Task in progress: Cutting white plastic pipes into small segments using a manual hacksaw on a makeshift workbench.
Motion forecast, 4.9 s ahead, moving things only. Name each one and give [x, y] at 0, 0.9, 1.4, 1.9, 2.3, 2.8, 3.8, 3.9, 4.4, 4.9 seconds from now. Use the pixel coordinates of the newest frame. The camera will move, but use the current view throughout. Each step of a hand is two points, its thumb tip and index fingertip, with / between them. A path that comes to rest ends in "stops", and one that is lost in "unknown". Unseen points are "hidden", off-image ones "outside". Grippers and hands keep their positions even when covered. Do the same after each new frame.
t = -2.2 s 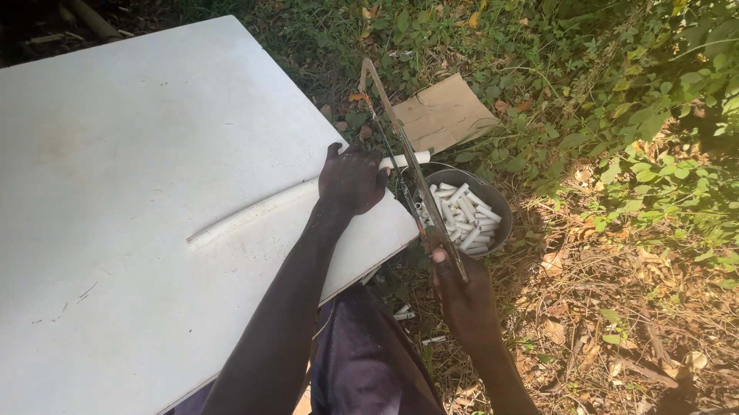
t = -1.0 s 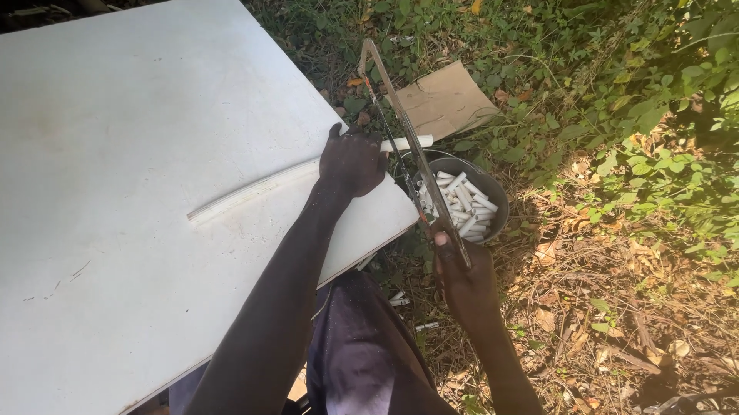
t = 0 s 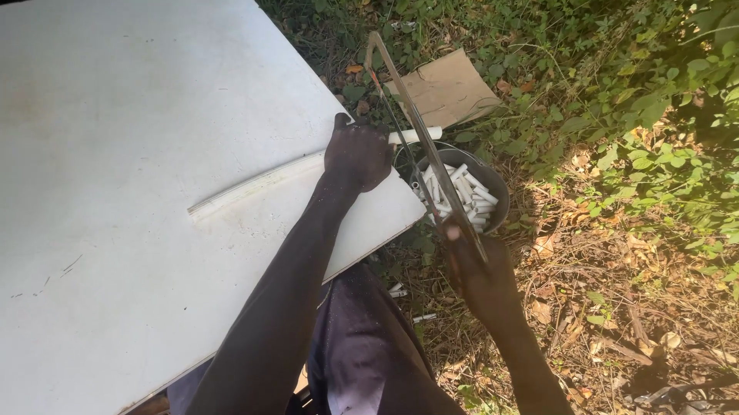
metal hacksaw: [430, 150] [453, 181] [457, 178] [436, 132] [447, 156] [437, 146] [461, 183] [447, 154] [437, 142] [442, 149]
left hand: [390, 144]/[378, 145] [393, 139]/[375, 146] [390, 138]/[373, 146] [398, 147]/[382, 149] [394, 145]/[381, 147] [404, 148]/[384, 151] stops
right hand: [452, 232]/[450, 274] [482, 274]/[489, 317] [489, 270]/[501, 315] [459, 207]/[451, 246] [475, 246]/[464, 287] [457, 221]/[450, 254] [480, 268]/[476, 314] [471, 245]/[459, 292] [459, 224]/[445, 270] [463, 239]/[447, 279]

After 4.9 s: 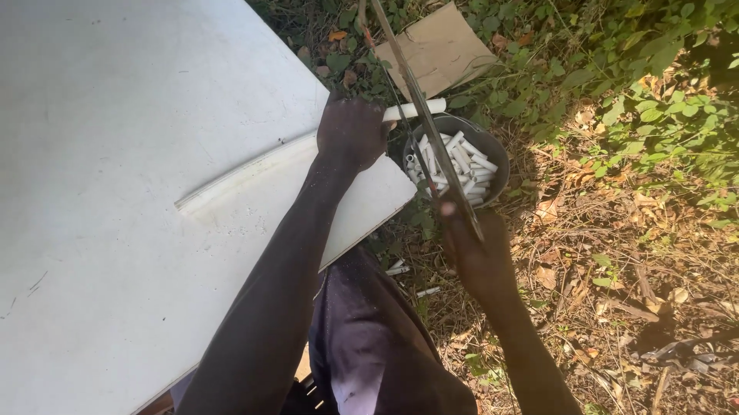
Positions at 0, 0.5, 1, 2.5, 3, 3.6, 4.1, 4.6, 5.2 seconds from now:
metal hacksaw: [426, 118] [429, 130] [420, 111] [436, 156] [396, 71] [431, 152] [412, 122] [408, 120] [413, 130]
right hand: [456, 215]/[442, 259] [458, 220]/[444, 260] [443, 196]/[429, 238] [457, 238]/[457, 283] [412, 136]/[409, 183] [449, 240]/[452, 279] [440, 234]/[429, 269] [430, 215]/[414, 251] [428, 224]/[418, 262]

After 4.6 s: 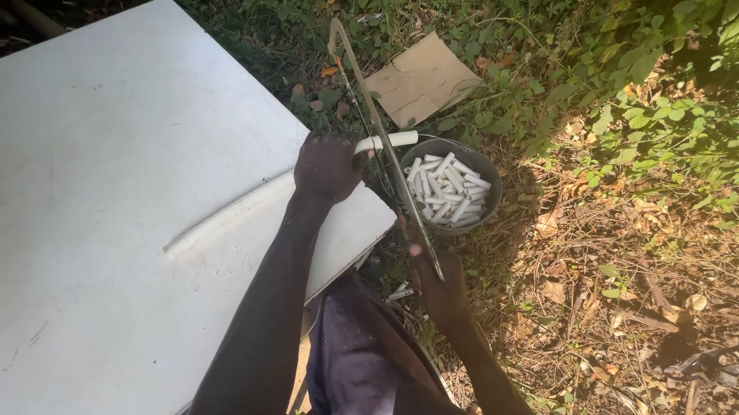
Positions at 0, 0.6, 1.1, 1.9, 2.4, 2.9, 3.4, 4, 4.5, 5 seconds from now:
metal hacksaw: [389, 150] [397, 158] [409, 145] [402, 156] [239, 122] [207, 134] [219, 134] stops
long white plastic pipe: [285, 182] [283, 183] [272, 177] [261, 178] [47, 236] [39, 227] [44, 219] [47, 224] [73, 232] [183, 188]
short white pipe segment: hidden hidden hidden hidden [180, 129] [180, 145] [183, 173] [223, 149] [411, 161] [434, 245]
left hand: [366, 154]/[350, 152] [364, 156]/[350, 151] [361, 159]/[350, 154] [354, 156]/[347, 146] [163, 167]/[154, 154] [158, 188]/[152, 166] [159, 191]/[155, 167] [166, 200]/[163, 172] [206, 206]/[202, 191] [287, 172]/[285, 146]
right hand: [413, 240]/[401, 277] [415, 249]/[408, 287] [425, 245]/[423, 284] [434, 249]/[439, 283] [275, 175]/[310, 199] [228, 180]/[236, 154] [177, 182]/[197, 166] [211, 134]/[201, 133] [415, 152]/[401, 143] [449, 226]/[443, 233]

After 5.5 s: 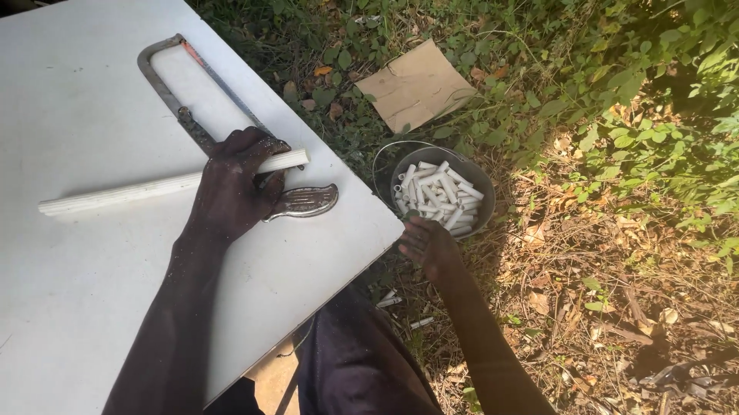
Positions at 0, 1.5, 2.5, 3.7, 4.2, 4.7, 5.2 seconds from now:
metal hacksaw: [214, 121] [480, 133] [399, 164] [399, 172] [385, 151] [380, 129] [364, 128]
long white plastic pipe: [176, 184] [285, 192] [300, 171] [294, 167] [300, 168] stops
left hand: [281, 174]/[290, 150] [365, 175]/[363, 157] [359, 160]/[348, 157] [355, 158]/[343, 156] [356, 160]/[347, 153] stops
right hand: [424, 219]/[412, 216] [513, 224]/[493, 229] [446, 262]/[432, 281] [444, 271]/[450, 312] [429, 243]/[419, 280] [422, 215]/[419, 253] [402, 203]/[400, 246]

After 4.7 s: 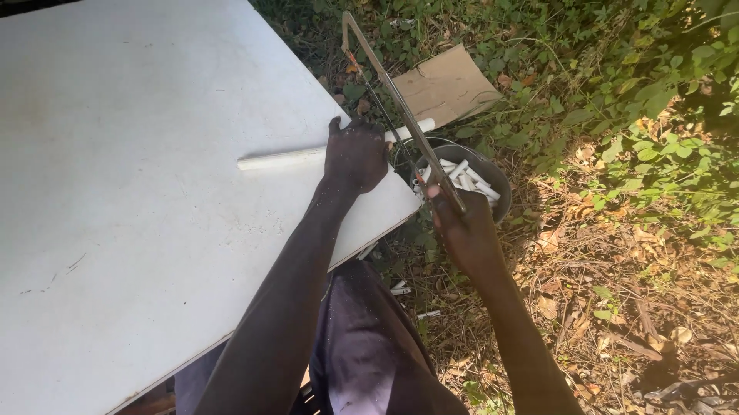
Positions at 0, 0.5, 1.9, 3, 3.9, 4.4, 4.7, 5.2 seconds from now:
metal hacksaw: [408, 118] [395, 116] [426, 151] [424, 154] [417, 136] [410, 136] [428, 192] [410, 171]
right hand: [438, 195]/[432, 230] [421, 182]/[415, 221] [458, 248]/[457, 288] [455, 248]/[444, 279] [445, 230]/[436, 268] [445, 245]/[438, 284] [446, 287]/[428, 275] [433, 275]/[430, 308]

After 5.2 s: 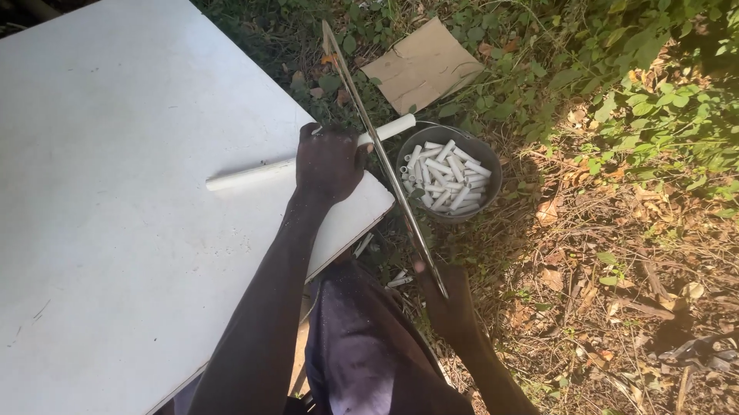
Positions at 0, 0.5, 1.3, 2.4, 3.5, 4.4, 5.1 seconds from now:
metal hacksaw: [385, 159] [384, 137] [375, 138] [405, 172] [390, 145] [346, 100] [180, 71]
long white plastic pipe: [309, 161] [313, 161] [311, 167] [311, 157] [320, 158] [264, 153] [103, 169]
left hand: [367, 148]/[352, 150] [366, 148]/[353, 145] [365, 152]/[357, 140] [363, 144]/[352, 140] [367, 149]/[359, 141] [325, 135]/[322, 123] [162, 146]/[158, 142]
right hand: [422, 265]/[424, 299] [420, 253]/[422, 293] [421, 251]/[420, 277] [441, 261]/[460, 305] [427, 238]/[422, 286] [398, 181]/[399, 233] [244, 117]/[268, 144]

